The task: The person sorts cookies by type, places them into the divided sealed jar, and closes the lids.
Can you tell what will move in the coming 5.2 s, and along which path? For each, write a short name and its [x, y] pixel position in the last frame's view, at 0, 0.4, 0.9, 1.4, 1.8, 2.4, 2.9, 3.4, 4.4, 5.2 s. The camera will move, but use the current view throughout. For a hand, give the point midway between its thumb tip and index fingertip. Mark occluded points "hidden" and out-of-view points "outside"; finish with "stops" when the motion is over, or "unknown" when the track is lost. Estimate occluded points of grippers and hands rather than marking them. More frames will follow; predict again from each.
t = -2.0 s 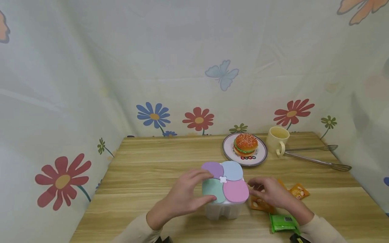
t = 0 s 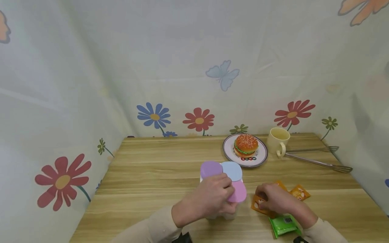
pink jar lid: [236, 192] [237, 191] [237, 191] [236, 189] [234, 185] [231, 183] [230, 180] [229, 178] [228, 174] [226, 172]
orange cookie packet: [261, 205] [260, 203] [261, 202] [262, 201] [262, 197] [261, 190] [262, 187] [260, 183] [247, 178] [235, 184]
left hand: [228, 198] [227, 197] [228, 197] [228, 194] [227, 190] [226, 185] [225, 184] [223, 181] [222, 176] [221, 176]
right hand: [251, 200] [252, 199] [253, 198] [254, 195] [254, 190] [256, 184] [258, 181] [256, 178] [245, 175] [233, 180]

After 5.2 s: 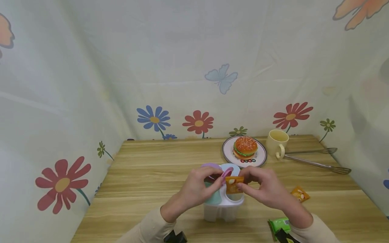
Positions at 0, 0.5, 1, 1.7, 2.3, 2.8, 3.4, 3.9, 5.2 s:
orange cookie packet: [235, 185] [233, 188] [233, 194] [232, 194] hidden hidden hidden hidden hidden
right hand: [233, 181] [232, 183] [234, 182] [231, 193] [233, 194] [239, 181] [251, 174] [258, 176] [267, 181]

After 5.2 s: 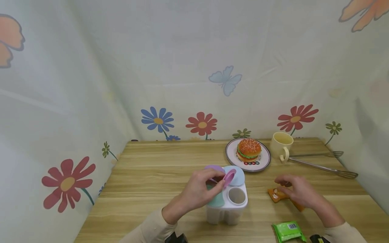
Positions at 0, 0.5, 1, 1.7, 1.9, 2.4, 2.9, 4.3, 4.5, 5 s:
orange cookie packet: [278, 194] [278, 193] [276, 192] [276, 193] [277, 193] [277, 191] [278, 192] [269, 183] [268, 181] [266, 178]
right hand: [271, 184] [271, 186] [272, 191] [271, 194] [272, 194] [270, 190] [273, 192] [265, 181] [264, 180] [261, 177]

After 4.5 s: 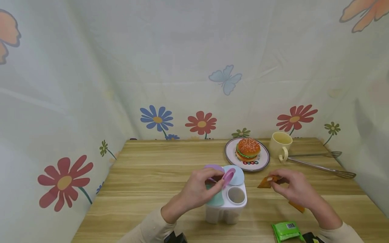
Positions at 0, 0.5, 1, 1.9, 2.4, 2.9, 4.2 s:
orange cookie packet: [269, 182] [266, 179] [263, 178] [254, 178] [247, 178] [242, 180] [237, 187]
right hand: [263, 180] [261, 177] [258, 175] [251, 175] [244, 177] [239, 178] [233, 183]

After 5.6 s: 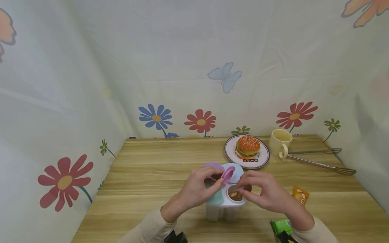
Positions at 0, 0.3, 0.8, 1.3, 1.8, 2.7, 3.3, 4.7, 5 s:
right hand: [233, 189] [233, 194] [234, 194] [241, 184] [254, 179] [267, 176] [275, 176] [290, 186] [290, 190]

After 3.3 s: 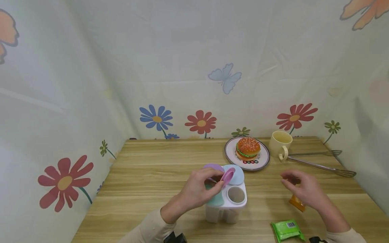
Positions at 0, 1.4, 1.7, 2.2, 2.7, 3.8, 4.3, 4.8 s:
orange cookie packet: [298, 201] [299, 199] [299, 199] [299, 199] [298, 199] [293, 196] [290, 191] [286, 187]
right hand: [275, 177] [290, 188] [290, 191] [291, 192] [290, 191] [286, 188] [283, 187] [280, 181]

